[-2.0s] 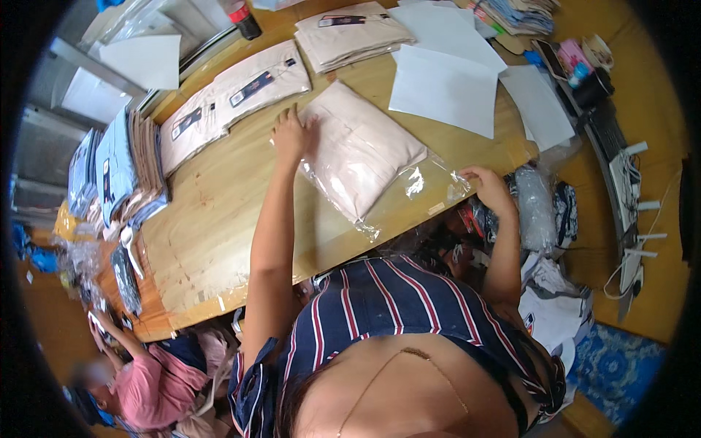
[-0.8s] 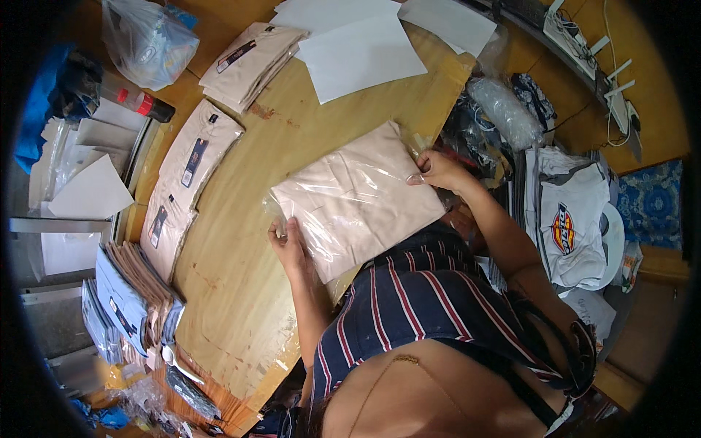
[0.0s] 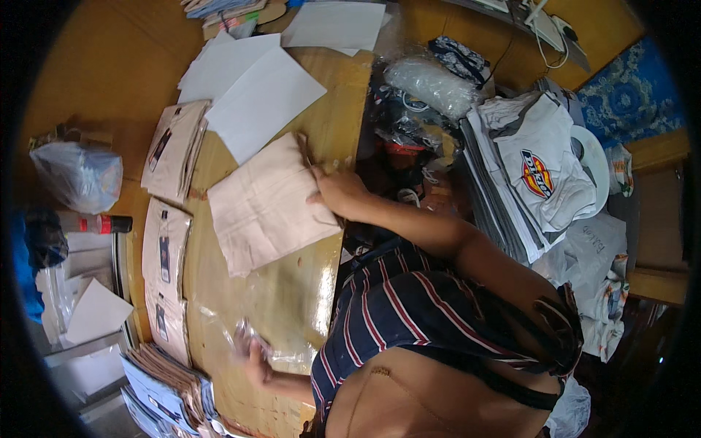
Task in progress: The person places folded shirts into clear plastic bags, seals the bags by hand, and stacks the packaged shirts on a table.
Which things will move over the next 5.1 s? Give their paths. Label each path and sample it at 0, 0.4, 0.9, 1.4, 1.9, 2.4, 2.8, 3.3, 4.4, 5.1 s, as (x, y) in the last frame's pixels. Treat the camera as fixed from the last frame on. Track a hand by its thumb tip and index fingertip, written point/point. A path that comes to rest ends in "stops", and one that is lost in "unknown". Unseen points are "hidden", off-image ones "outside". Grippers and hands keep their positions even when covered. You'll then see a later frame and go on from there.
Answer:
clear plastic bag: (257, 337) (420, 145) (463, 118) (446, 88) (445, 90) hidden hidden hidden hidden hidden
left hand: (255, 342)/(241, 324) (410, 184)/(415, 157) (449, 103)/(450, 92) (453, 103)/(458, 86) (446, 98)/(444, 86) (422, 77)/(418, 74) (317, 82)/(312, 70) (370, 56)/(351, 38) unknown
right hand: (312, 202)/(316, 169) (437, 139)/(434, 134) (471, 126)/(463, 125) (429, 104)/(424, 107) (469, 93)/(464, 89) (392, 9)/(379, 2) (375, 30)/(359, 21) (378, 43)/(370, 38) (383, 34)/(380, 35) (380, 50)/(376, 45)

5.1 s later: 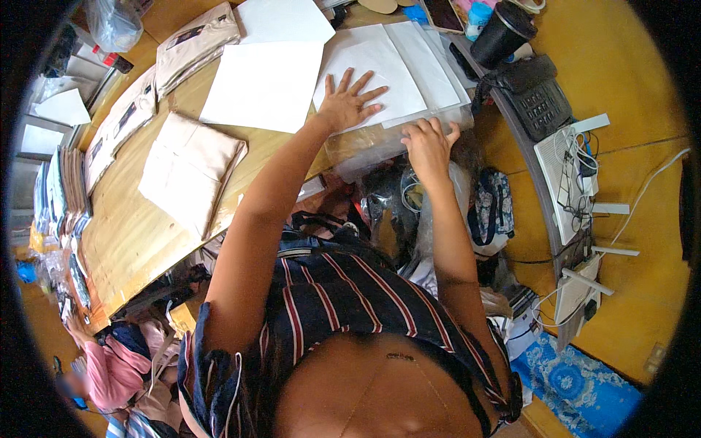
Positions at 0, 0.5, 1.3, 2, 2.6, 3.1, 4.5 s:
folded pale pink shirt: (192, 172) (192, 172) (192, 172) (192, 172) (192, 172) (184, 176) (148, 188)
clear plastic bag: hidden (397, 115) (396, 139) (384, 129) (106, 207) (145, 218) (132, 276)
white paper sheet: (367, 77) (367, 77) (380, 127) (384, 124) (277, 125) (243, 52) (243, 52)
right hand: (407, 139)/(409, 132) (414, 171)/(426, 141) (425, 191)/(425, 183) (436, 187)/(454, 170) (331, 118)/(334, 120) (166, 143)/(156, 131) (142, 248)/(138, 247)

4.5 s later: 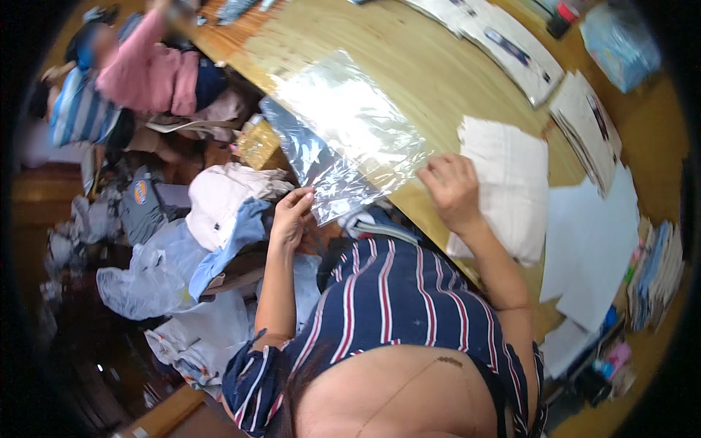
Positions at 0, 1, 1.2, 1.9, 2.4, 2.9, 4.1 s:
clear plastic bag: (345, 134) (387, 98) (397, 91) (377, 96) (365, 89) (354, 87) (462, 75)
left hand: (309, 197)/(310, 192) (351, 139)/(351, 133) (362, 141)/(359, 129) (357, 131)/(356, 124) (356, 144)/(334, 107) (345, 146)/(344, 128) (452, 112)/(450, 83)
right hand: (423, 182)/(421, 172) (387, 165)/(386, 163) (397, 164)/(397, 158) (380, 146)/(385, 143) (382, 178)/(377, 164) (425, 109)/(421, 99) (528, 119)/(523, 109)

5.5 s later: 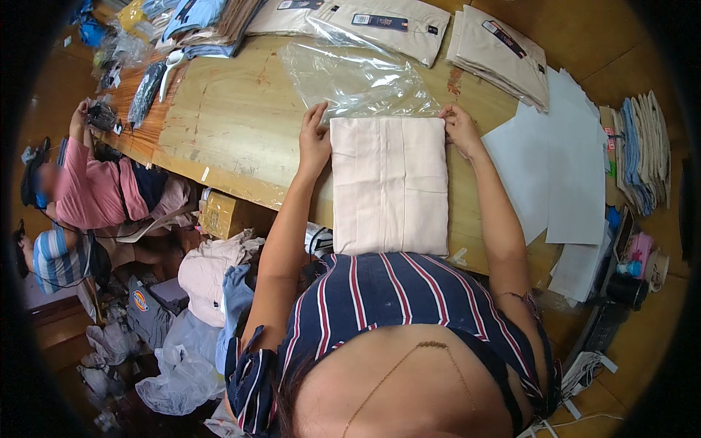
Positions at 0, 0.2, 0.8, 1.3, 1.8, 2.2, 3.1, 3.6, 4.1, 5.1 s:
folded pale pink shirt: (389, 184) (389, 184) (389, 184) (390, 175) (406, 160) (391, 148) (383, 153) stops
clear plastic bag: (361, 77) (365, 81) (346, 53) (288, 64) (288, 64) (288, 64) (291, 67) (251, 39) outside outside
left hand: (330, 128)/(327, 101) (328, 131)/(329, 101) (298, 92)/(292, 61) (359, 216)/(357, 187) (396, 209)/(389, 181) (381, 270)/(395, 248) (252, 80)/(252, 73) (231, 1)/outside unknown
right hand: (440, 123)/(439, 115) (438, 125)/(435, 117) (417, 68)/(420, 58) (442, 242)/(448, 232) (453, 186)/(466, 171) (344, 204)/(346, 190) (392, 70)/(385, 57) outside outside outside

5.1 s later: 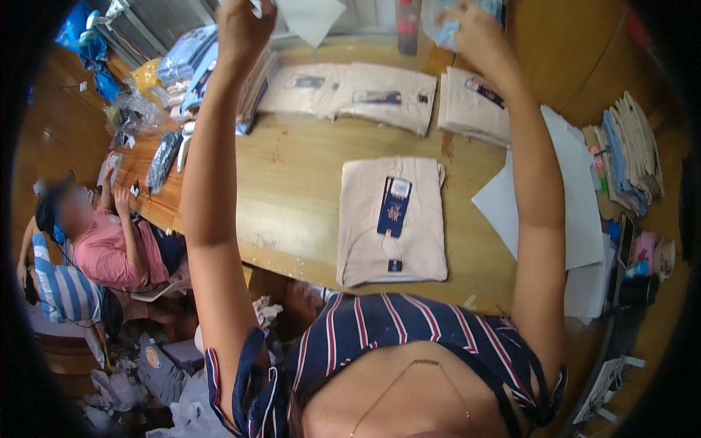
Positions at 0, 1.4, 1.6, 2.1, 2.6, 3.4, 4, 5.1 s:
folded pale pink shirt: (393, 220) (393, 220) (393, 220) (393, 220) (342, 220) (333, 267) (392, 203) (391, 214)
clear plastic bag: (350, 60) (388, 135) (393, 143) (389, 179) (344, 220) (341, 257) (390, 211) (391, 216)
left hand: outside (341, 179)/(340, 177) (341, 189)/(341, 189) (332, 242)/(331, 243) (304, 295)/(302, 297) (344, 205)/(325, 188) (338, 225)/(341, 216) (339, 237)/(339, 239)
right hand: (456, 29)/(445, 21) (440, 178)/(442, 174) (445, 194)/(448, 190) (445, 249)/(446, 246) (409, 253)/(413, 254) (384, 274)/(380, 258) (455, 230)/(447, 221) (445, 228)/(441, 232)

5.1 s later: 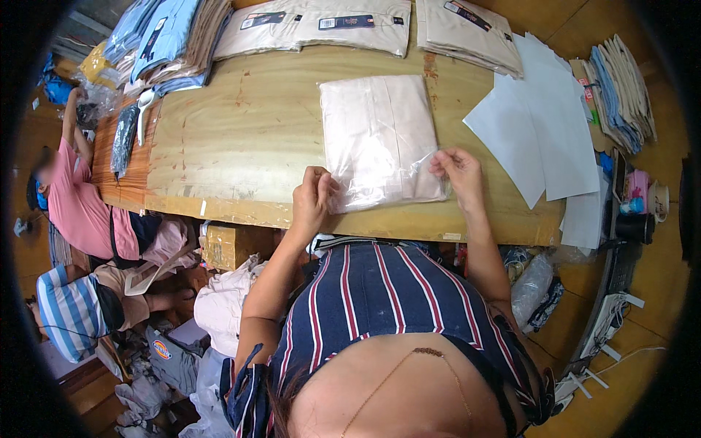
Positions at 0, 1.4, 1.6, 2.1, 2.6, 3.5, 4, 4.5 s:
folded pale pink shirt: (379, 140) (374, 129) (374, 130) (405, 131) (401, 182) stops
clear plastic bag: (379, 142) (374, 129) (374, 130) (405, 131) (401, 182) stops
left hand: (323, 173)/(323, 175) (328, 175)/(314, 145) (323, 199)/(324, 169) (300, 118)/(301, 118) (406, 157)/(396, 128) (405, 162)/(396, 135) (405, 158)/(396, 131) (420, 415)/(387, 419)
right hand: (441, 152)/(436, 156) (413, 180)/(433, 138) (415, 203)/(425, 165) (495, 130)/(513, 118) (409, 140)/(423, 118) (410, 148)/(423, 124) (411, 142)/(423, 122) (407, 136)/(419, 115)

